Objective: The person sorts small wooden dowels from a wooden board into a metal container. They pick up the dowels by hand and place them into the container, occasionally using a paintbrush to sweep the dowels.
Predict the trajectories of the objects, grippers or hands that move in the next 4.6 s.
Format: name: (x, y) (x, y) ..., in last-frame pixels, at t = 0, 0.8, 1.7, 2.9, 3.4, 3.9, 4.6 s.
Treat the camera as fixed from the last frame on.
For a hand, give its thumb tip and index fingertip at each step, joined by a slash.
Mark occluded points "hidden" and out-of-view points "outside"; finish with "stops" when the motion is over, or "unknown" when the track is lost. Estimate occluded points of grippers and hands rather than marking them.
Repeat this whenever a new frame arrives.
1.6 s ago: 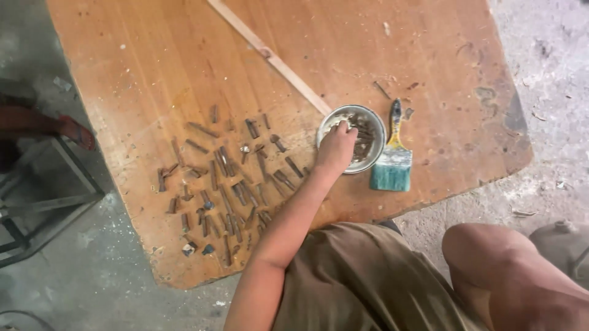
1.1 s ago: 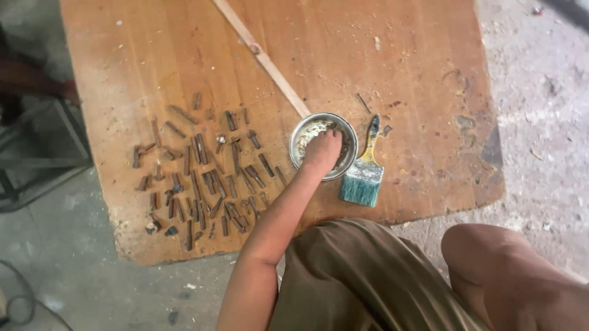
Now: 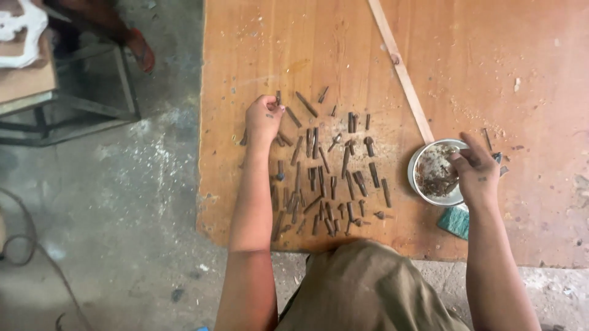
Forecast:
round metal bowl: (442, 172) (441, 169) (438, 169) (451, 166) (453, 169) stops
short dark dowel: (279, 98) (283, 87) stops
left hand: (283, 107)/(280, 103) (314, 108)/(309, 101) (439, 183)/(435, 182) (368, 160)/(369, 154) (444, 178)/(441, 179) (453, 185)/(458, 180) (394, 150)/(386, 150)
right hand: (457, 156)/(459, 138) (423, 129)/(424, 121) (452, 170)/(453, 168) (471, 169)/(470, 169) (472, 169)/(480, 155) (575, 164)/(573, 158) (414, 201)/(410, 192)

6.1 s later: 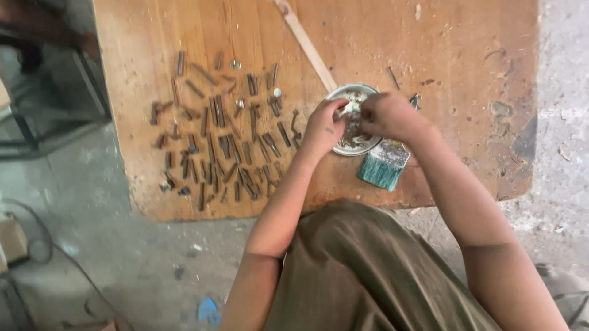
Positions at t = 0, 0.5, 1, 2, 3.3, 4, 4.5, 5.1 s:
round metal bowl: (353, 120) (353, 120) (353, 120) (392, 199) hidden outside (505, 111) (485, 109)
paintbrush with green bristles: (390, 154) (390, 154) (390, 154) (390, 154) (390, 154) (390, 154) (416, 155) (529, 108)
left hand: (349, 117)/(352, 104) (314, 95)/(316, 96) (290, 158)/(283, 155) (354, 210)/(358, 175) (478, 131)/(470, 114) (476, 132)/(468, 116) (439, 143)/(429, 135) (457, 117)/(447, 97)
right hand: (362, 129)/(366, 121) (357, 133)/(350, 127) (333, 170)/(337, 158) (397, 232)/(393, 229) unknown

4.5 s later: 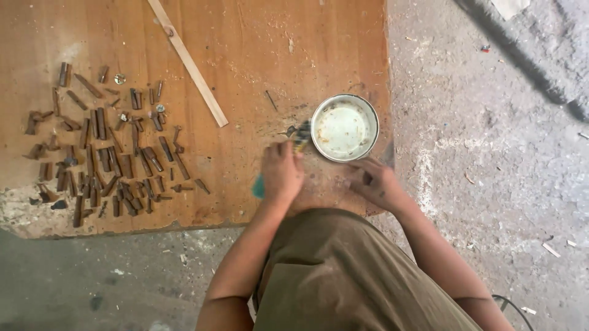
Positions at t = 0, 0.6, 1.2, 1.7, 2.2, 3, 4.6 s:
round metal bowl: (344, 128) (348, 128) (353, 138) (367, 115) (465, 22) (405, 119) (240, 179)
paintbrush with green bristles: (281, 165) (352, 125) (340, 141) (421, 194) (487, 258) (425, 161) (314, 98)
left hand: (301, 155)/(292, 147) (320, 133)/(317, 115) (327, 130)/(325, 113) (348, 95)/(341, 76) (436, 55)/(461, 47) (381, 137)/(382, 111) (215, 203)/(220, 200)
right hand: (349, 183)/(348, 161) (353, 125)/(361, 115) (348, 150)/(344, 135) (411, 193)/(427, 185) (478, 258)/(485, 252) (410, 165)/(410, 155) (365, 112)/(364, 111)

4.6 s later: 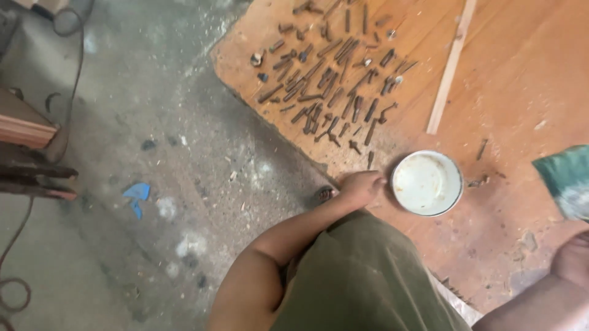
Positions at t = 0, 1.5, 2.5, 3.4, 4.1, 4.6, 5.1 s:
round metal bowl: (426, 183) (570, 161) (465, 211) (397, 148) stops
paintbrush with green bristles: (572, 188) outside outside (467, 153) (447, 137) stops
left hand: (386, 180)/(384, 180) (534, 158)/(574, 117) (461, 183)/(453, 180) (270, 57)/(270, 65) outside (352, 5)/(347, 1) outside
right hand: outside outside outside (466, 190)/(466, 192) (401, 172)/(428, 172) (359, 31)/(363, 32) (383, 19)/(387, 22)

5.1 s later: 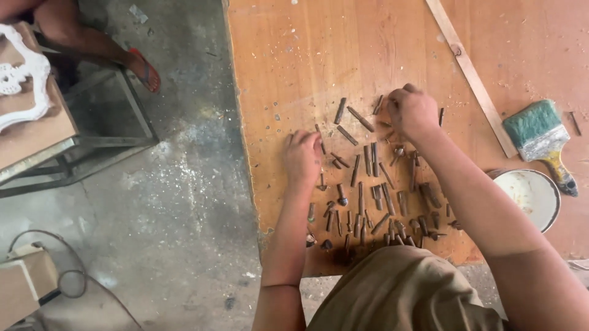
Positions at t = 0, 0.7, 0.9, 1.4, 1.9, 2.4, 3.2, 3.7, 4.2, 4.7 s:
short dark dowel: (340, 110) (349, 104) (401, 131) (487, 234) (481, 216) (477, 199) stops
long brown dowel: (361, 119) (380, 121) (409, 137) (505, 241) (487, 193) (481, 198) stops
pair of brown dowels: (430, 195) (430, 195) (430, 195) (430, 195) (430, 195) (430, 195) (430, 190) (508, 211) (489, 204) (489, 204)
left hand: (320, 138)/(320, 136) (353, 114)/(347, 115) (400, 142)/(399, 139) (491, 248)/(480, 237) (498, 206)/(487, 203) (469, 244)/(460, 236) (405, 220)/(397, 219) (419, 216)/(406, 220) (511, 245)/(491, 239) (464, 240)/(449, 231)
right hand: (387, 105)/(390, 102) (383, 124)/(381, 125) (411, 139)/(407, 137) (502, 250)/(496, 245) (494, 195)/(488, 190) (482, 202)/(476, 196) (426, 197)/(439, 195) (506, 213)/(510, 209) (518, 223)/(510, 217) (493, 199)/(493, 189)

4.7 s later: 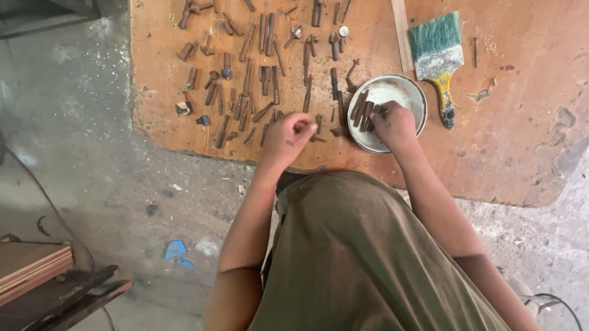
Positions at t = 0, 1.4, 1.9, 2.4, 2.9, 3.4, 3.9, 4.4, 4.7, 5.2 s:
thick dark dowel: (334, 84) (334, 84) (334, 84) (334, 84) (334, 84) (331, 89) (327, 98) (396, 119) (391, 123) hidden
thin brown dowel: (341, 108) (341, 108) (352, 97) (387, 105) (385, 118) (385, 118) (385, 118) (385, 118) (385, 118) hidden
left hand: (318, 127)/(312, 121) (308, 104)/(300, 107) (354, 115)/(342, 122) (391, 127)/(385, 133) (262, 109)/(260, 104) (173, 124)/(173, 122) (247, 83)/(242, 87) (249, 81)/(242, 82) (325, 115)/(320, 109) (400, 128)/(395, 133)
right hand: (376, 115)/(382, 109) (376, 128)/(382, 125) (400, 121)/(396, 126) (452, 163)/(448, 164) (369, 151)/(365, 145) (338, 81)/(343, 87) (344, 108)/(341, 103) (396, 132)/(397, 132) (397, 130)/(397, 125) (468, 175)/(465, 174)

